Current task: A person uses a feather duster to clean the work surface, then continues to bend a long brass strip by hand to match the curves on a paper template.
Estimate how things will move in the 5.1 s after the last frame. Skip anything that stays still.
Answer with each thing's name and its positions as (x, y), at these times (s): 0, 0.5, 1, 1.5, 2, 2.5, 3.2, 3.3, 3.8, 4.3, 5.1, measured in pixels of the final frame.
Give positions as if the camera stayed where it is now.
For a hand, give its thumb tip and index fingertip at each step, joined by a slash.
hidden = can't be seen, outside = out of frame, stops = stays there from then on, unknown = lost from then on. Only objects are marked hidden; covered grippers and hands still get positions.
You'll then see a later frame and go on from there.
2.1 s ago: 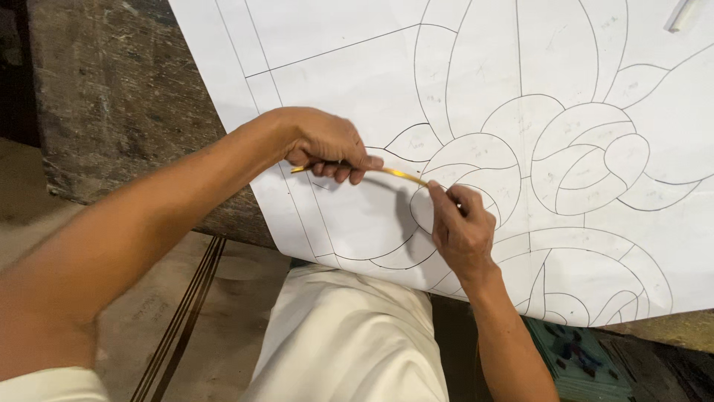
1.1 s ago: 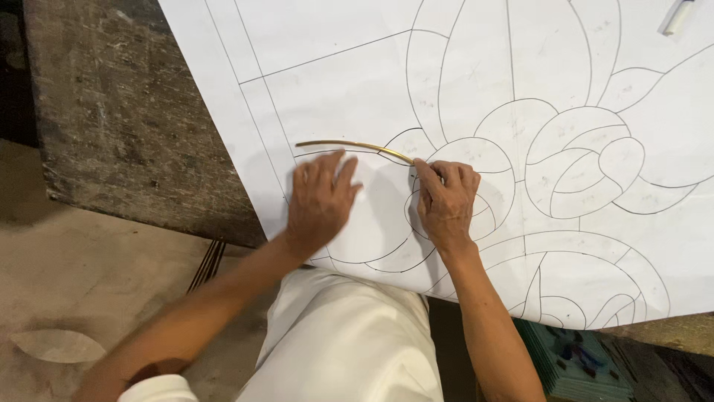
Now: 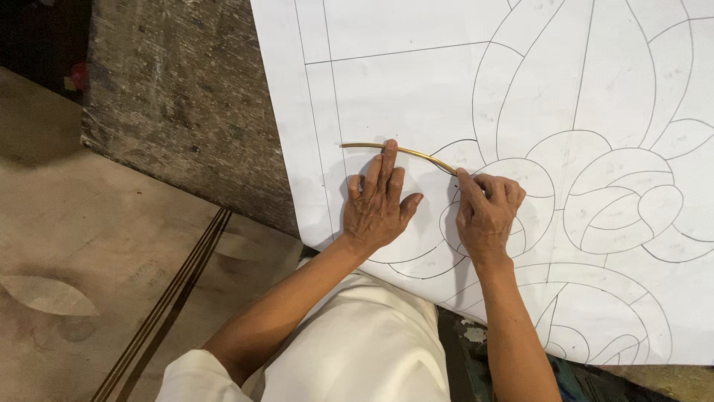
long brass strip: (431, 160) (431, 160) (442, 163) (450, 167) (453, 168) (454, 171) (452, 172) (451, 171) (450, 169) (450, 168) (439, 166)
left hand: (422, 195)/(402, 172) (420, 196)/(399, 172) (422, 195)/(401, 170) (424, 194)/(402, 170) (425, 187)/(405, 160) (432, 159)/(414, 151) (430, 158)/(412, 158) (432, 159)/(414, 160) (434, 158)/(416, 151) (424, 191)/(408, 168) (420, 192)/(402, 169)

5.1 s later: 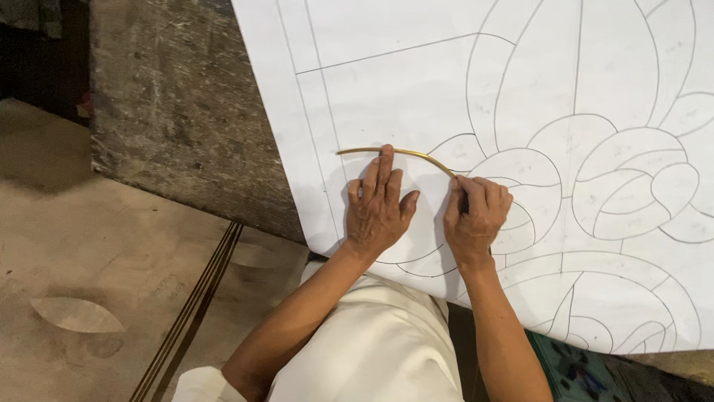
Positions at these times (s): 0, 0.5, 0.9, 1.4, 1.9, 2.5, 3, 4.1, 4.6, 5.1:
long brass strip: (437, 164) (445, 166) (453, 170) (456, 174) (457, 174) (461, 187) (453, 285) (403, 277) (400, 280) (406, 286)
left hand: (420, 193)/(400, 170) (421, 192)/(402, 170) (423, 191)/(403, 172) (425, 192)/(405, 172) (433, 185)/(422, 156) (443, 176)/(433, 169) (441, 269)/(416, 262) (390, 257)/(377, 262) (387, 264)/(372, 267) (376, 256)/(367, 252)
right hand: (458, 181)/(458, 179) (461, 183)/(460, 178) (461, 179)/(460, 179) (462, 180)/(461, 180) (462, 181)/(461, 181) (470, 201)/(472, 198) (457, 299)/(461, 284) (407, 286)/(409, 304) (402, 290)/(409, 305) (413, 296)/(409, 305)

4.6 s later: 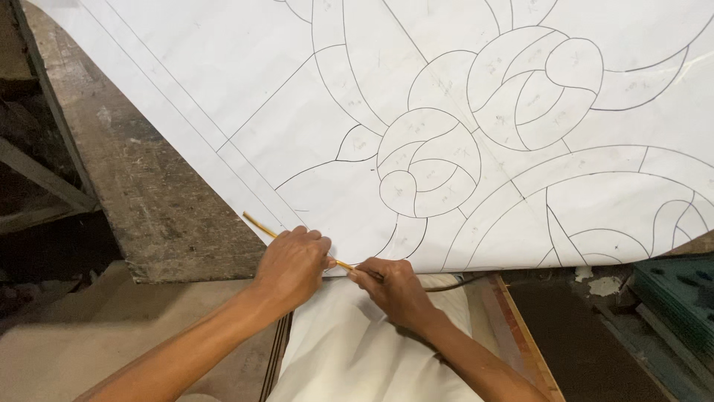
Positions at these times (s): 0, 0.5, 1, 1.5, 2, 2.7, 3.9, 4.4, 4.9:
long brass strip: (348, 267) (363, 270) (368, 260) (369, 259) (409, 291) (465, 115) (405, 131) (391, 137) (386, 134)
left hand: (330, 258)/(317, 266) (318, 256)/(311, 256) (320, 252)/(318, 244) (325, 245)/(318, 239) (300, 255)/(281, 259) (307, 177)/(321, 163) (346, 183)/(312, 161) (336, 185)/(304, 165) (333, 185)/(301, 167)
right hand: (354, 275)/(366, 286) (375, 277)/(380, 287) (380, 266)/(380, 277) (378, 262)/(380, 275) (450, 311)/(437, 300) (509, 107)/(503, 113) (413, 126)/(419, 121) (417, 122)/(417, 127) (408, 117)/(412, 121)

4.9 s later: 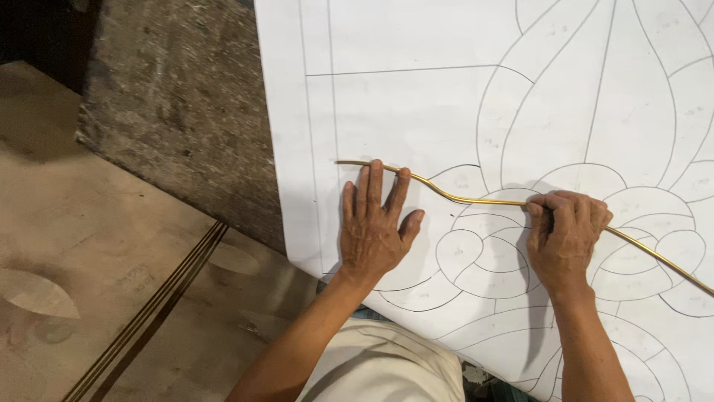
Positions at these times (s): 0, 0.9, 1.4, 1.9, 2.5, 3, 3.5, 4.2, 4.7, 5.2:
long brass strip: (515, 203) (522, 203) (540, 204) (551, 206) (551, 207) (547, 208) (547, 211) (518, 208) (532, 208) (553, 212)
left hand: (421, 211)/(405, 171) (426, 213)/(411, 172) (428, 193)/(414, 173) (428, 183)/(409, 181) (431, 181)/(412, 175) (422, 215)/(400, 188) (420, 214)/(398, 191) (412, 211)/(390, 188) (416, 212)/(394, 184) (422, 214)/(421, 177)
right hand: (536, 199)/(535, 204) (539, 201)/(541, 201) (448, 196)/(450, 192) (450, 194)/(453, 192) (448, 192)/(453, 188) (447, 194)/(448, 191) (447, 196)/(445, 197) (443, 194)/(441, 195) (442, 197)/(441, 197) (475, 214)/(472, 200)

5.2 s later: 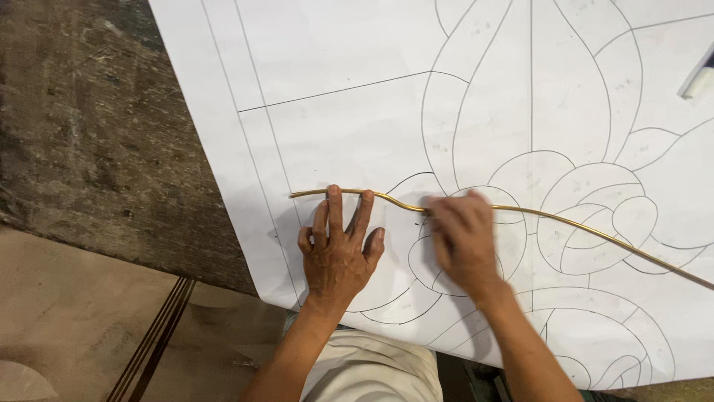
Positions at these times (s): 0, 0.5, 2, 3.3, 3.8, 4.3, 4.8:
long brass strip: (504, 208) (476, 210) (492, 234) (480, 206) (474, 207) stops
left hand: (380, 230)/(371, 194) (384, 230)/(374, 194) (380, 218)/(408, 228) (387, 250)/(368, 228) (394, 232)/(370, 193) stops
right hand: (433, 219)/(428, 207) (480, 207)/(483, 206) (500, 234)/(506, 232) (486, 200)/(489, 205) (478, 202)/(484, 199) stops

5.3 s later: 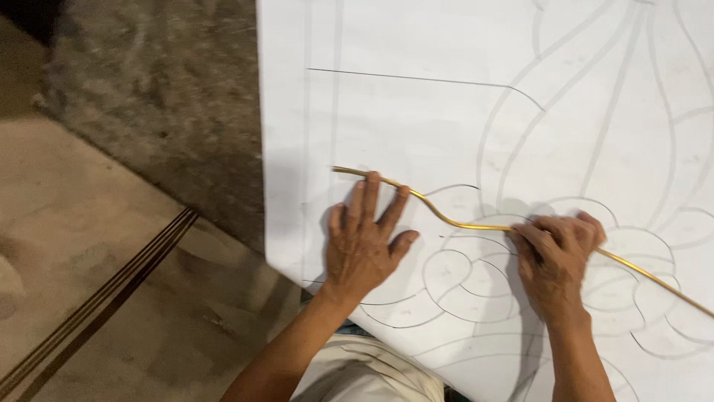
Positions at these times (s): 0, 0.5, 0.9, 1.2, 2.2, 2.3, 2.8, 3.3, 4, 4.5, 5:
long brass strip: (504, 228) (489, 229) (485, 226) (495, 224) (506, 225) (507, 225) (510, 227) (510, 226) (540, 228) (539, 228) (561, 230)
left hand: (417, 232)/(405, 188) (405, 230)/(394, 185) (404, 228)/(393, 184) (415, 227)/(391, 180) (421, 228)/(391, 180) (421, 228)/(392, 180) (423, 229)/(392, 180) (421, 222)/(395, 179) (435, 205)/(436, 195) (437, 199)/(432, 196) (412, 224)/(408, 189)
right hand: (514, 226)/(516, 230) (513, 224)/(515, 230) (515, 223)/(514, 228) (518, 222)/(518, 227) (519, 219)/(520, 225) (519, 219)/(521, 226) (520, 222)/(520, 228) (514, 224)/(522, 225) (445, 213)/(454, 212) (448, 207)/(454, 209) (489, 233)/(509, 227)

